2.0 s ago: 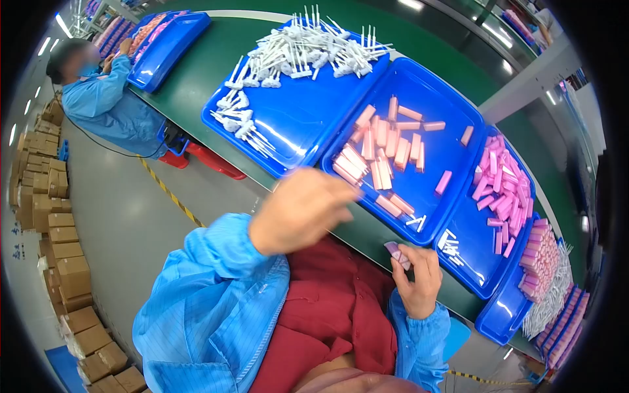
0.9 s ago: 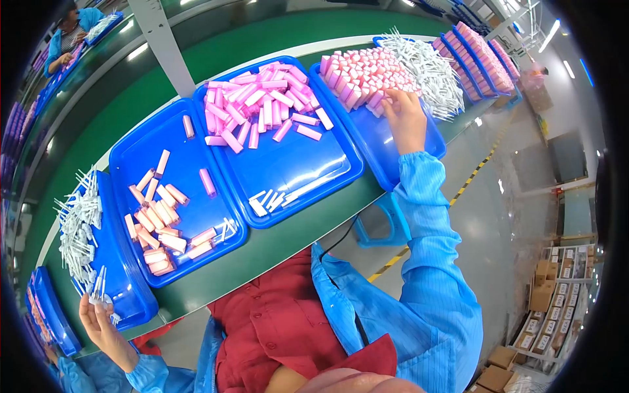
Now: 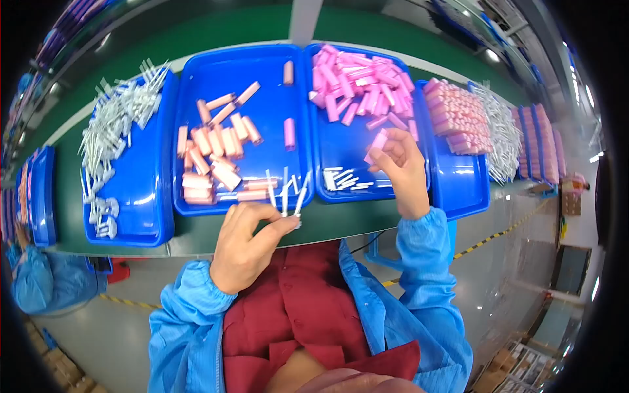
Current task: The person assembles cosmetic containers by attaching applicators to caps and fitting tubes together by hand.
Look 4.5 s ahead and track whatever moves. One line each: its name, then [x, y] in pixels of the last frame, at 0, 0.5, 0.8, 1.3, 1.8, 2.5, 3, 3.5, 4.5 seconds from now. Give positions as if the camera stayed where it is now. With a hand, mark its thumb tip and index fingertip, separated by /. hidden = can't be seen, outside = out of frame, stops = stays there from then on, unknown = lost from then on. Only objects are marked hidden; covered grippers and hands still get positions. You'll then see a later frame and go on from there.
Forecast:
white three-prong applicator: [287, 203] [281, 211] [268, 203] [234, 207] [234, 204] [218, 217] [241, 221] [258, 225] hidden
pink tube: [375, 147] [310, 178] [289, 193] [260, 196] [265, 203] [243, 195] [269, 204] [256, 197] [285, 224]
pink tube: [290, 133] [290, 133] [290, 133] [271, 138] [271, 193] [236, 195] [258, 206] [253, 196] [283, 220]
peach tube: [252, 130] [252, 130] [252, 130] [252, 130] [252, 130] [258, 120] [259, 164] [254, 189] [280, 204]
left hand: [280, 231]/[293, 221] [278, 238]/[289, 223] [270, 233]/[276, 216] [247, 234]/[248, 221] [255, 229]/[249, 217] [233, 230]/[225, 222] [250, 241]/[254, 232] [248, 233]/[236, 221] [304, 240]/[309, 228]
right hand: [372, 149]/[380, 132] [300, 184]/[306, 161] [295, 185]/[294, 160] [262, 132]/[264, 117] [258, 199]/[256, 173] [256, 120]/[262, 109] [249, 157]/[252, 144] [250, 206]/[254, 179] [307, 249]/[303, 204]

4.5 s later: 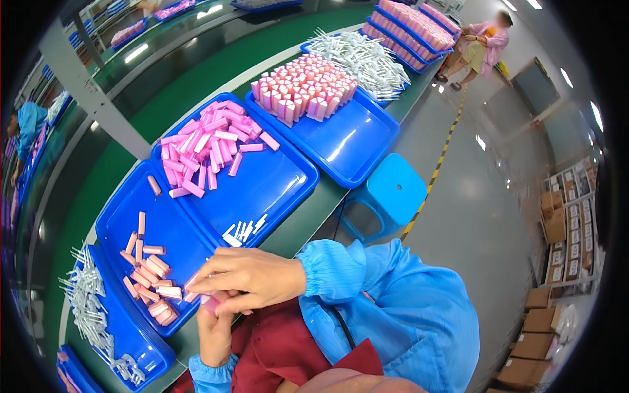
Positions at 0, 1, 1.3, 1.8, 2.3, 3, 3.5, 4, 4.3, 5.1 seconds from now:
pink tube: [210, 303] [309, 105] hidden hidden hidden hidden hidden hidden hidden hidden
pink tube: [207, 301] [306, 108] hidden hidden hidden hidden hidden hidden hidden hidden
peach tube: [195, 293] [311, 101] hidden hidden hidden hidden hidden hidden hidden hidden
white three-prong applicator: hidden hidden hidden hidden [124, 354] [156, 311] [204, 292] [194, 289] [194, 292] [190, 295]
pink tube: hidden hidden hidden hidden [228, 193] [198, 229] [198, 240] [198, 275] [199, 281] [197, 291]
pink tube: hidden hidden hidden [222, 184] [222, 184] [222, 184] [222, 184] [222, 184] [226, 199] [203, 275]
left hand: [233, 303]/[235, 290] [218, 306]/[214, 291] [217, 304]/[213, 289] [126, 351]/[121, 350] [129, 358]/[120, 350] [176, 324]/[161, 320] [217, 309]/[206, 300] [212, 303]/[199, 298] [211, 308]/[202, 302] [215, 314]/[200, 307]
right hand: [224, 314]/[193, 289] [307, 110]/[314, 98] [285, 131]/[284, 116] [244, 197]/[239, 188] [235, 200]/[221, 193] [191, 222]/[185, 211] [196, 229]/[186, 218] [212, 221]/[198, 216] [231, 203]/[221, 197] [202, 285]/[185, 267]

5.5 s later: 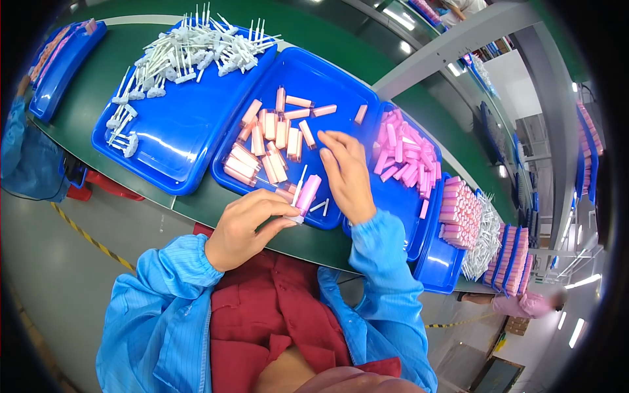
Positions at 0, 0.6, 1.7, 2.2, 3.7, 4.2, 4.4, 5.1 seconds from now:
white three-prong applicator: [296, 204] [303, 223] [317, 254] [334, 252] hidden hidden hidden hidden
pink tube: [310, 194] [320, 213] [312, 223] [330, 252] hidden hidden hidden hidden
pink tube: [304, 196] [316, 212] [319, 225] [329, 252] hidden hidden hidden hidden
peach tube: [308, 135] [330, 178] [324, 227] hidden hidden hidden hidden hidden
white three-prong applicator: hidden hidden hidden hidden hidden [189, 68] [226, 118] [328, 220]
pink tube: [424, 208] [424, 208] [424, 208] [424, 208] [404, 215] [394, 205] [398, 205] [366, 195]
left hand: [291, 225]/[296, 211] [293, 235]/[303, 225] [327, 235]/[341, 231] [326, 266]/[343, 243] [207, 146]/[212, 134] [188, 94]/[195, 82] [218, 149]/[229, 128] [317, 235]/[313, 218]
right hand: [324, 154]/[320, 140] [331, 179]/[331, 156] [314, 251]/[324, 205] [343, 265]/[348, 246] [404, 222]/[410, 210] [390, 209]/[404, 190] [398, 206]/[411, 188] [382, 197]/[379, 175]

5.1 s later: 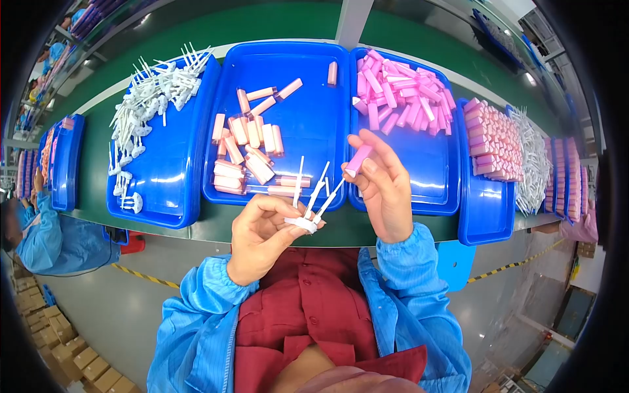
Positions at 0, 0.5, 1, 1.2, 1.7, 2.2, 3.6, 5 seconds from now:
white three-prong applicator: [307, 208] [305, 200] [302, 204] [309, 212] [297, 213] [291, 209] [283, 217] hidden
pink tube: [359, 160] [323, 190] [314, 190] [326, 199] [312, 201] [304, 201] [295, 201] [294, 240]
pink tube: [389, 123] [389, 123] [362, 123] [362, 140] [347, 157] [320, 179] [287, 199] [294, 235]
peach tube: [289, 88] [289, 88] [289, 88] [289, 88] [289, 88] [289, 88] [309, 163] [309, 227]
left hand: [301, 228]/[288, 212] [303, 221]/[293, 203] [299, 223]/[301, 208] [305, 229]/[311, 213] [292, 229]/[297, 213] [287, 223]/[284, 207] [274, 228]/[281, 216] [309, 253]/[324, 238]
right hand: [368, 159]/[363, 133] [350, 168]/[347, 144] [374, 124]/[372, 112] [386, 133]/[367, 122] [368, 143]/[347, 133] [335, 167]/[327, 146] [298, 152]/[304, 140] [302, 246]/[286, 225]

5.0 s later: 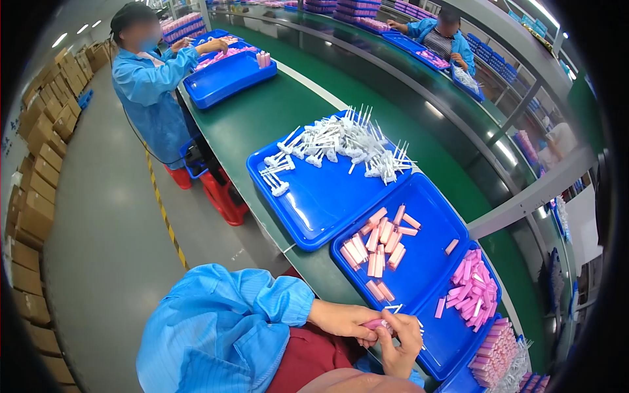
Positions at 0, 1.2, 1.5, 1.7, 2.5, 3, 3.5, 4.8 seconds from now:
pink tube: [374, 324] [372, 326] [414, 327] [460, 344] [487, 361] hidden hidden hidden
pink tube: [378, 322] [375, 328] [415, 330] [458, 347] [488, 363] hidden hidden hidden
peach tube: [383, 324] [376, 324] [417, 327] [460, 346] [490, 363] hidden hidden hidden
white three-prong applicator: [276, 185] [300, 182] [328, 203] [339, 210] [385, 272] [388, 299] [394, 326] [386, 314]
pink tube: [439, 308] [439, 308] [439, 308] [439, 308] [439, 308] [437, 309] [433, 320] [393, 307]
left hand: [376, 338]/[384, 337] [310, 215]/[314, 206] [317, 218]/[326, 209] [327, 221]/[334, 207] [380, 286]/[384, 268] [376, 312]/[384, 297] [381, 332]/[390, 323] [372, 320]/[382, 323]
right hand: [374, 331]/[385, 313] [372, 331]/[383, 319] [417, 333]/[435, 323] [459, 351]/[473, 348] [487, 361]/[495, 360] [439, 317]/[446, 309] [444, 316]/[445, 308] [440, 331]/[442, 327]

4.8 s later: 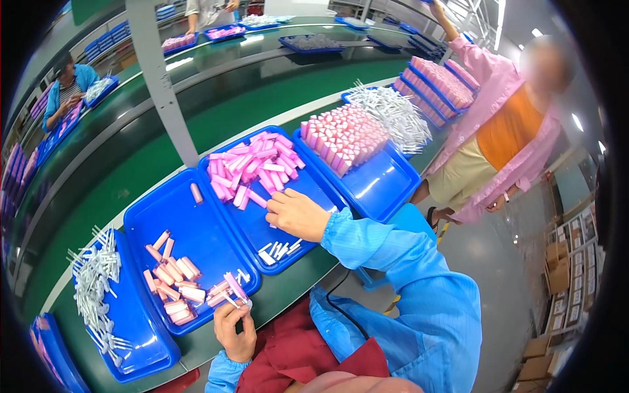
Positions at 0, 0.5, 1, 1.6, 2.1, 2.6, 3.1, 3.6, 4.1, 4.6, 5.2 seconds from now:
white three-prong applicator: [239, 297] [234, 284] [252, 295] [249, 295] [221, 309] [200, 318] [199, 320] [203, 323] [208, 326] [207, 320] [213, 332]
pink tube: [235, 286] [224, 283] [262, 281] [259, 286] [225, 290] [197, 299] [196, 302] [193, 295] [205, 304] [213, 300] [214, 316]
pink tube: [258, 199] [221, 333] [264, 231] [253, 271] [215, 297] [191, 313] [190, 315] [189, 309] [197, 318] [203, 308] [206, 328]
peach tube: hidden hidden hidden hidden hidden hidden [185, 268] [191, 269] [196, 269] [194, 265] [204, 301]
left hand: [244, 311]/[243, 309] [241, 316]/[235, 312] [257, 310]/[249, 301] [254, 304]/[245, 295] [233, 320]/[223, 316] [214, 325]/[204, 321] [214, 326]/[204, 322] [220, 329]/[204, 320] [218, 333]/[210, 325] [215, 333]/[208, 322] [217, 335]/[198, 327]
right hand: [279, 223]/[276, 220] [234, 342]/[212, 345] [269, 223]/[258, 215] [254, 271]/[242, 256] [219, 279]/[206, 271] [204, 269]/[195, 272] [187, 270]/[168, 269] [209, 362]/[184, 376] [189, 264]/[183, 250] [186, 254]/[181, 246] [198, 302]/[188, 288]

